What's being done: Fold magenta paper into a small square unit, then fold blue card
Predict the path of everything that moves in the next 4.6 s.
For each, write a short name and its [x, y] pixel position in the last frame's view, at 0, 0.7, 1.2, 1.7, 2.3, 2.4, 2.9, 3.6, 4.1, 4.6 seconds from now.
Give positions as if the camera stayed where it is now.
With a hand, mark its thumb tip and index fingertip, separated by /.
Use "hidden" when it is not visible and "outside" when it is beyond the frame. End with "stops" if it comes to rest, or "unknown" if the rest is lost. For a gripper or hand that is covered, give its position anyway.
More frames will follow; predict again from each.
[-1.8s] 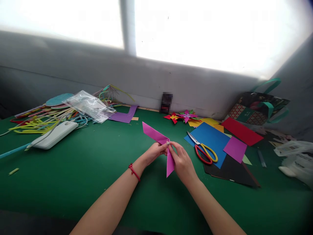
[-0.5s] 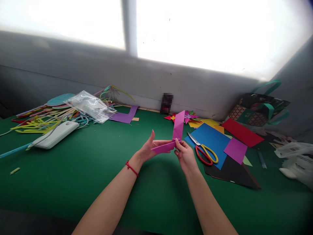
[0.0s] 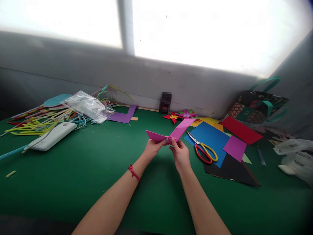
folded magenta paper strip: [169, 138] [166, 142] [166, 143] [168, 141] [165, 137] [162, 136] [163, 139] stops
left hand: [168, 140]/[169, 136] [166, 139]/[165, 141] [165, 139]/[163, 140] [165, 142]/[166, 139] [166, 141]/[166, 142] [163, 137]/[163, 139] [166, 138]/[164, 137] [166, 139]/[165, 141] [167, 141]/[166, 147] [163, 138]/[163, 142]
right hand: [173, 139]/[171, 138] [171, 142]/[170, 139] [170, 143]/[168, 142] [172, 142]/[171, 142] [176, 141]/[174, 135] [173, 143]/[173, 134] [176, 140]/[176, 139] [169, 142]/[169, 144] [170, 142]/[169, 149] [170, 142]/[171, 134]

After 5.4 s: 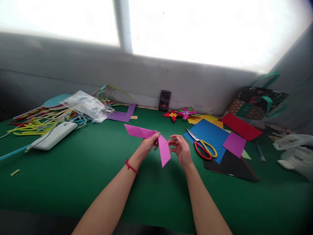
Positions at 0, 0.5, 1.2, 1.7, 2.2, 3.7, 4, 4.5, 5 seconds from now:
folded magenta paper strip: [159, 136] [166, 139] [171, 139] [177, 132] [171, 137] [169, 136] [170, 136] [170, 137] [165, 139]
left hand: [161, 134]/[159, 141] [169, 138]/[170, 140] [167, 148]/[171, 144] [169, 139]/[161, 129] [167, 138]/[165, 138] [166, 136]/[165, 130] [166, 137]/[167, 132] [169, 140]/[167, 137] [165, 135]/[162, 136]
right hand: [176, 138]/[169, 138] [169, 140]/[169, 145] [170, 142]/[170, 142] [182, 135]/[180, 138] [178, 137]/[174, 138] [176, 139]/[179, 132] [178, 138]/[180, 133] [177, 138]/[176, 135] [173, 141]/[170, 137]

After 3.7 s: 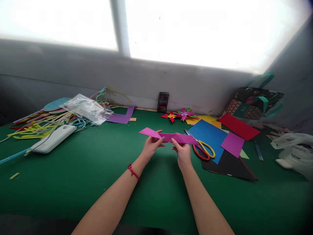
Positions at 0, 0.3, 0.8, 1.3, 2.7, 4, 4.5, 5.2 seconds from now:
folded magenta paper strip: [167, 137] [168, 137] [168, 139] [163, 140] [160, 145] [163, 140] [165, 139] [162, 139]
left hand: [164, 138]/[163, 131] [164, 138]/[165, 133] [166, 142]/[165, 139] [162, 136]/[161, 137] [161, 139]/[161, 143] [162, 138]/[163, 140] [167, 141]/[165, 142] [161, 136]/[158, 139]
right hand: [174, 140]/[177, 133] [176, 139]/[177, 134] [175, 139]/[174, 136] [170, 142]/[167, 138] [167, 153]/[160, 147] [170, 146]/[168, 137] [165, 142]/[166, 141] [165, 141]/[168, 138]

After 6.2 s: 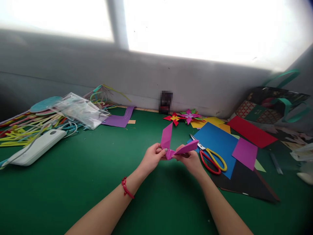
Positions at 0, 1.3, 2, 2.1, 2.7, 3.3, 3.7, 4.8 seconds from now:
folded magenta paper strip: [170, 152] [167, 151] [170, 156] [170, 157] [173, 158] [176, 155] [175, 153] [168, 144]
left hand: [169, 149]/[168, 150] [164, 144]/[163, 143] [171, 152]/[173, 154] [168, 149]/[173, 155] [172, 165]/[178, 163] [170, 163]/[180, 160] [172, 159]/[172, 158] [169, 150]/[168, 158]
right hand: [174, 155]/[176, 155] [173, 161]/[164, 156] [173, 151]/[173, 158] [174, 150]/[173, 156] [177, 148]/[177, 154] [182, 146]/[180, 152] [181, 148]/[179, 153] [174, 150]/[174, 156]

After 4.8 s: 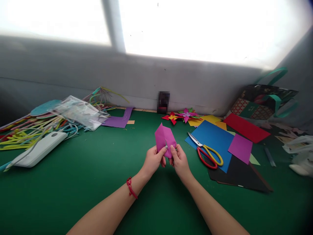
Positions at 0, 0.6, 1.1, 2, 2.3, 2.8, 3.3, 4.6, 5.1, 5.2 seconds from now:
folded magenta paper strip: [165, 141] [166, 142] [171, 147] [177, 145] [177, 144] [174, 144] [169, 143] [160, 140] stops
left hand: [166, 147]/[166, 155] [165, 145]/[162, 155] [170, 152]/[166, 161] [174, 155]/[178, 168] [175, 157]/[175, 169] [165, 145]/[162, 139] [168, 148]/[167, 143] [161, 147]/[165, 145] stops
right hand: [171, 147]/[171, 152] [168, 149]/[168, 151] [169, 149]/[172, 158] [176, 144]/[176, 151] [175, 145]/[175, 150] [174, 145]/[173, 142] [171, 141]/[169, 135] [166, 147]/[167, 148] stops

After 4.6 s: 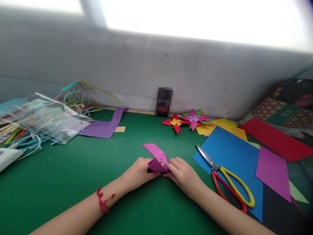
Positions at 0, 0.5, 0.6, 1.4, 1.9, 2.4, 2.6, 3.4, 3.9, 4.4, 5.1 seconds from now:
folded magenta paper strip: [158, 161] [159, 159] [159, 158] [158, 159] [159, 158] [157, 158] [157, 158] [165, 147] [166, 145] [166, 144] [168, 152]
left hand: [159, 173]/[166, 169] [161, 174]/[165, 174] [161, 173]/[165, 174] [160, 171]/[161, 169] [161, 170]/[160, 167] [161, 170]/[161, 168] [160, 168]/[158, 167] [172, 163]/[168, 154] [172, 163]/[172, 159] [172, 162]/[171, 158] [173, 170]/[174, 168]
right hand: [166, 173]/[169, 173] [165, 172]/[166, 173] [165, 172]/[165, 173] [164, 172]/[166, 171] [163, 173]/[163, 169] [163, 171]/[165, 172] [163, 172]/[165, 172] [174, 151]/[173, 158] [173, 154]/[172, 160] [174, 155]/[173, 161] [172, 159]/[171, 165]

